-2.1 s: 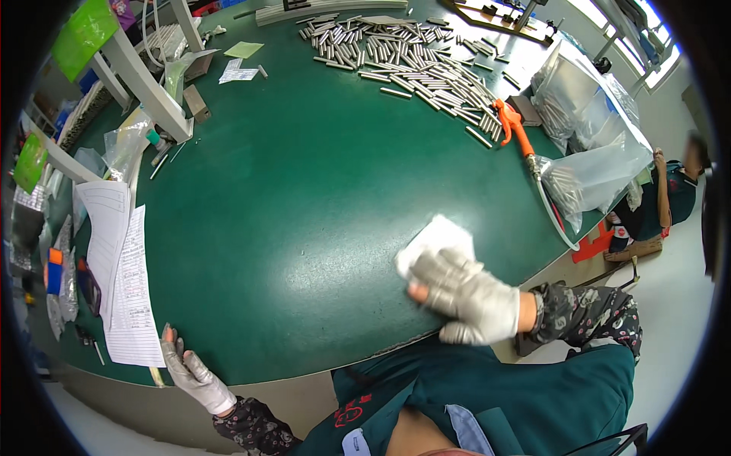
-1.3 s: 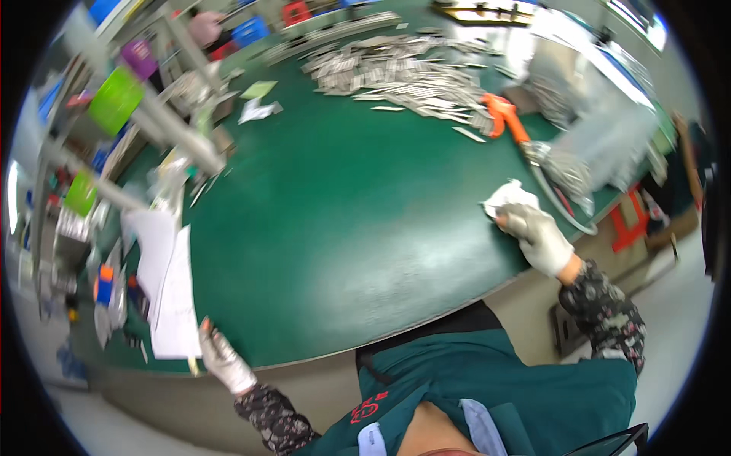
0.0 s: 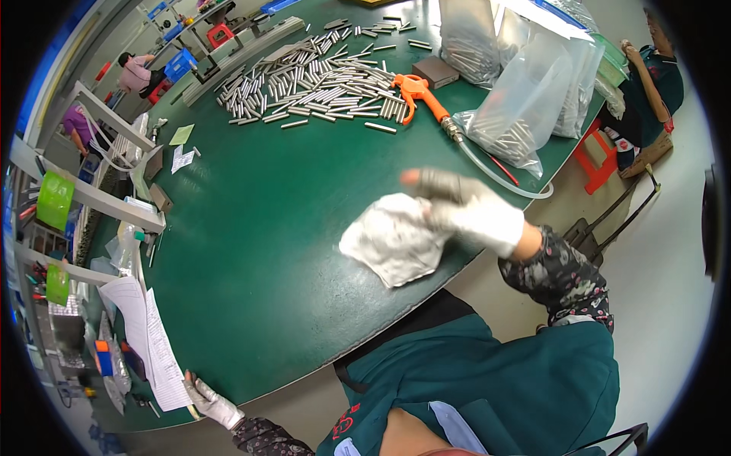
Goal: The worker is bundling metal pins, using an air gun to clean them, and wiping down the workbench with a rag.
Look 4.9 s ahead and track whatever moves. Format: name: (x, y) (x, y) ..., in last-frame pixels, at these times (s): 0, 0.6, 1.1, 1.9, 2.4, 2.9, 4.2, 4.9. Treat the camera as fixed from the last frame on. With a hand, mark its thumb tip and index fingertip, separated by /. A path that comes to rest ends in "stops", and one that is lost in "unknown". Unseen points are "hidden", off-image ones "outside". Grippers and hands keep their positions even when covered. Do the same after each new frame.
white rag: (394, 239) (333, 185) (241, 181) (187, 197) (174, 252) (180, 240) (173, 247) (173, 247)
left hand: (194, 383)/(185, 375) (200, 388)/(188, 378) (204, 388)/(194, 379) (204, 384)/(196, 373) (207, 387)/(201, 377) (211, 387)/(205, 379) unknown
right hand: (426, 217)/(406, 183) (370, 227)/(351, 195) (273, 199)/(268, 181) (234, 193)/(227, 181) (222, 267)/(208, 246) (211, 220)/(213, 214) (184, 209)/(187, 200) (187, 216)/(190, 207)

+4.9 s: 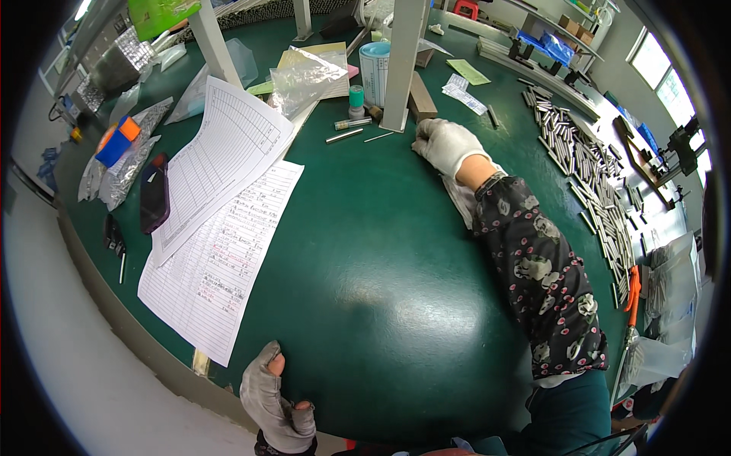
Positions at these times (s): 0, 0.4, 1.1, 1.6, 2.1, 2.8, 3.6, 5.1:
white rag: (460, 202) (460, 202) (460, 202) (407, 160) (430, 129) (446, 121) (422, 128) (475, 231)
right hand: (415, 147)/(419, 141) (393, 143)/(402, 136) (430, 153)/(432, 136) (417, 166)/(408, 158) (438, 139)/(424, 127) (446, 130)/(447, 131) (433, 146)/(415, 133) (480, 236)/(469, 226)

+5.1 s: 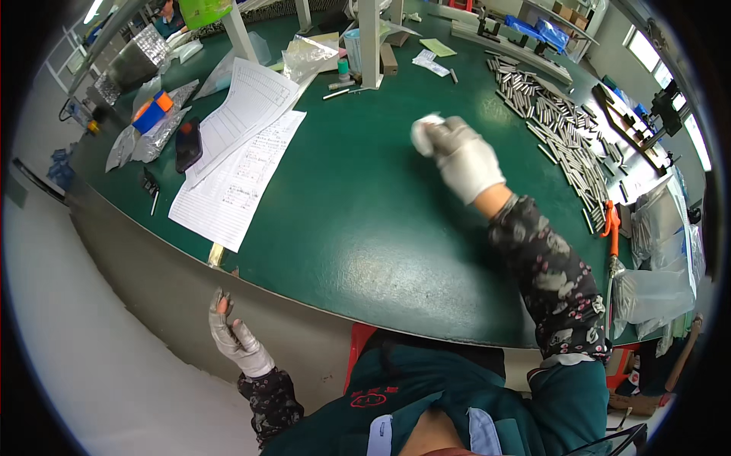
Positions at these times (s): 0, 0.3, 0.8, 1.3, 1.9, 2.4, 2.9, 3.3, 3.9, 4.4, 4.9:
white rag: (426, 133) (338, 215) (493, 130) (395, 134) (495, 166) (533, 211) (584, 261) (597, 265) stops
left hand: (234, 322)/(221, 301) (233, 307)/(220, 290) (274, 295)/(251, 262) (242, 307)/(223, 262) (263, 306)/(239, 270) (351, 303)/(315, 254) (423, 266)/(399, 221) (420, 257)/(408, 221) (419, 259)/(408, 222) (423, 255)/(416, 213) (457, 236)/(458, 190)
right hand: (439, 148)/(430, 141) (348, 229)/(347, 228) (491, 136)/(486, 131) (403, 147)/(397, 150) (489, 171)/(488, 176) (531, 223)/(527, 219) (579, 278)/(582, 271) (581, 284)/(586, 281) (577, 290)/(581, 283) (581, 283)/(586, 278) (602, 286)/(614, 285)

